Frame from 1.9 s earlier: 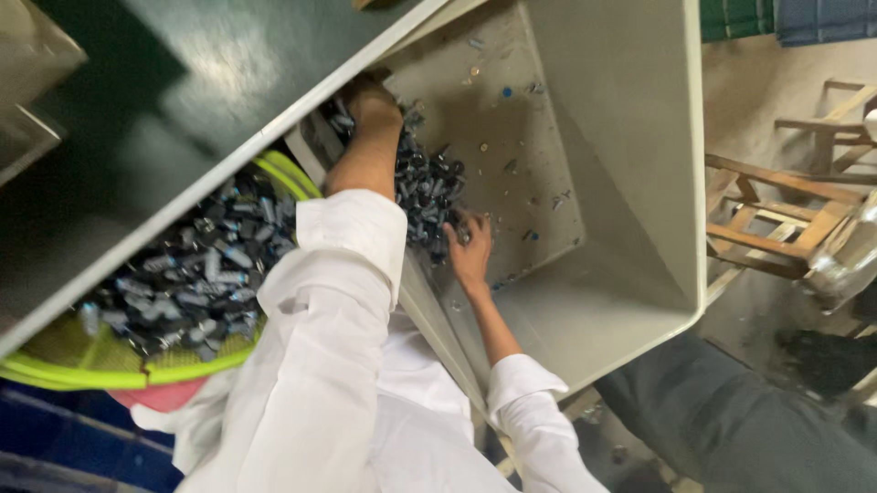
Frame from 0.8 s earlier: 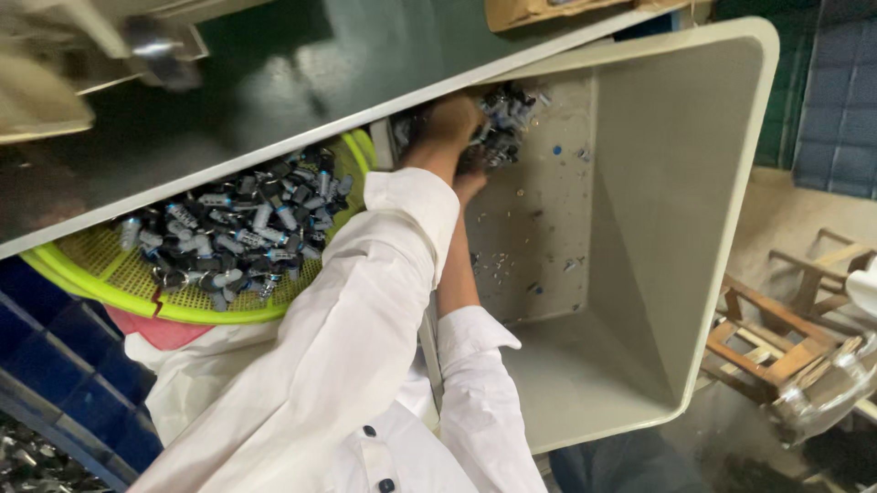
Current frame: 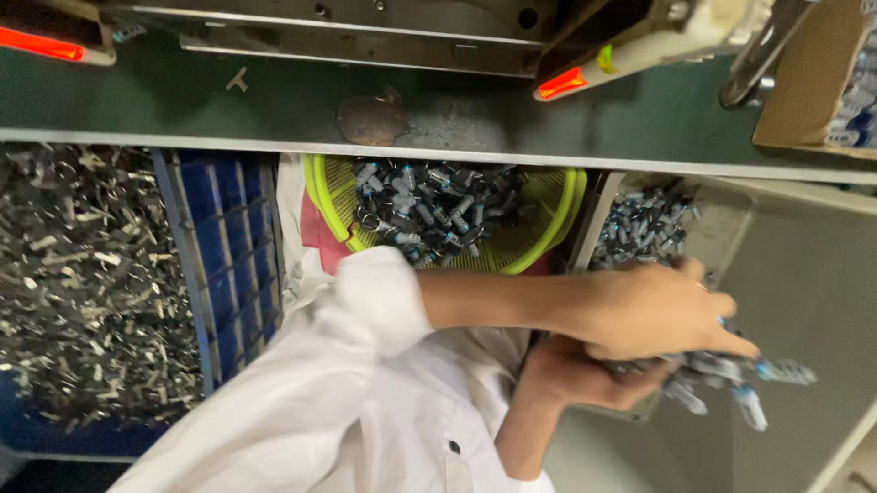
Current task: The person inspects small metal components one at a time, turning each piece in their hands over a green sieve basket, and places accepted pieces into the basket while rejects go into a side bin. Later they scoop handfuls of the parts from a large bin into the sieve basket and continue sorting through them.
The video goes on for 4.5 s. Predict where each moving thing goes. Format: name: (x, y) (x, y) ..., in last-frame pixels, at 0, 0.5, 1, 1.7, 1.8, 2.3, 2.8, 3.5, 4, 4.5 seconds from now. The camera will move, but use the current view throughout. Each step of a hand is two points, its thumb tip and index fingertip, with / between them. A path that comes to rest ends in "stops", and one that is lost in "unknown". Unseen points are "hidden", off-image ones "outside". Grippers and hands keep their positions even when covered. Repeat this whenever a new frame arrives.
large handful of lock cylinders with keys: (692, 367) (433, 215) hidden hidden hidden hidden hidden hidden hidden hidden
handful of lock cylinders with keys: hidden (673, 233) (673, 233) (683, 210) (674, 209) (656, 200) (629, 212) (485, 215) hidden hidden
small bunch of lock cylinders with keys: hidden hidden hidden hidden hidden (711, 228) (711, 228) (711, 228) (678, 228) (631, 280)
left hand: (640, 337)/(741, 351) (413, 257)/(406, 166) (512, 263)/(524, 252) (513, 258)/(526, 253) (515, 260)/(530, 254) (503, 266)/(521, 260) (494, 256)/(507, 252) (461, 253)/(466, 210) (457, 265)/(462, 241) (482, 283)/(492, 274)
right hand: (647, 363)/(656, 310) (447, 268)/(487, 227) (590, 293)/(685, 306) (626, 185)/(739, 177) (620, 182)/(718, 175) (636, 167)/(689, 178) (623, 190)/(635, 193) (664, 233)/(676, 224) (666, 222)/(696, 212) (651, 282)/(662, 283)

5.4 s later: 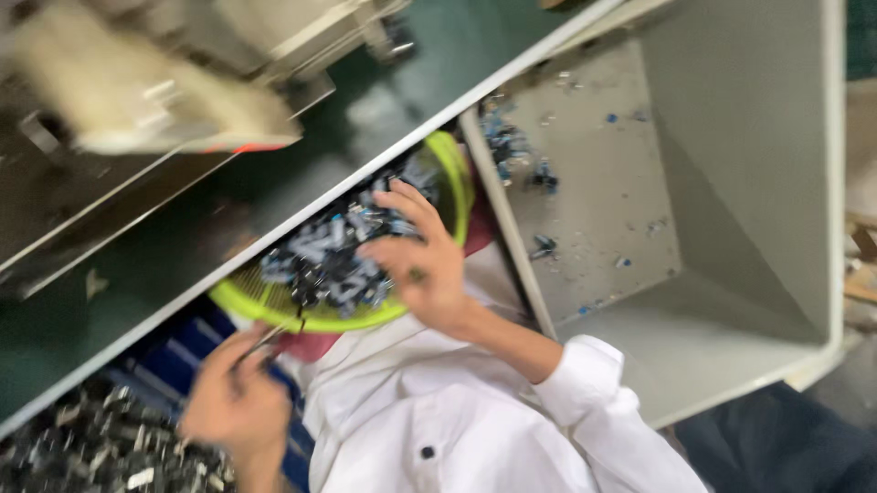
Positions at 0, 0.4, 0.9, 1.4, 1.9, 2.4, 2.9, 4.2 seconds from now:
small bunch of lock cylinders with keys: (543, 178) (543, 178) (547, 185) (551, 253) (536, 260) (407, 297) hidden hidden
left hand: (245, 350)/(242, 342) (153, 373)/(140, 356) (312, 321)/(324, 315) (331, 310)/(339, 308) (359, 317)/(369, 311) (398, 307)/(351, 275) (391, 288)/(340, 245) (384, 275)/(338, 254)
right hand: (382, 260)/(377, 247) (557, 164)/(569, 157) (535, 177)/(555, 163) (524, 266)/(553, 236) (520, 264)/(534, 239) (461, 353)/(478, 313) (498, 173)/(508, 136) (487, 167)/(502, 130)

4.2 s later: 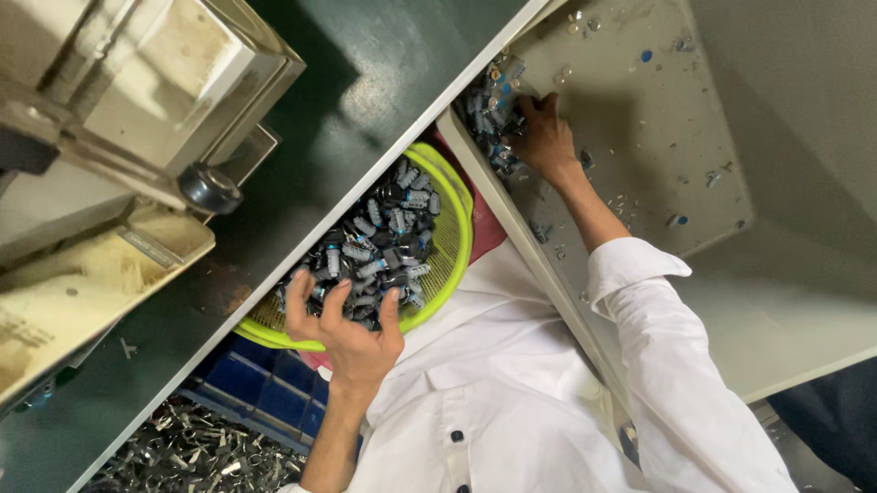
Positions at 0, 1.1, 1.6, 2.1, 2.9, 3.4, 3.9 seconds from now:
few small metal lock parts: (518, 123) (534, 130) (511, 130) (514, 134) (545, 138) (530, 152) (552, 147)
right hand: (502, 136)/(514, 91) (521, 122)/(520, 103) (503, 136)/(500, 125) (503, 139)/(499, 124) (555, 119)/(545, 115) (510, 155)/(514, 140) (545, 144)/(546, 132)

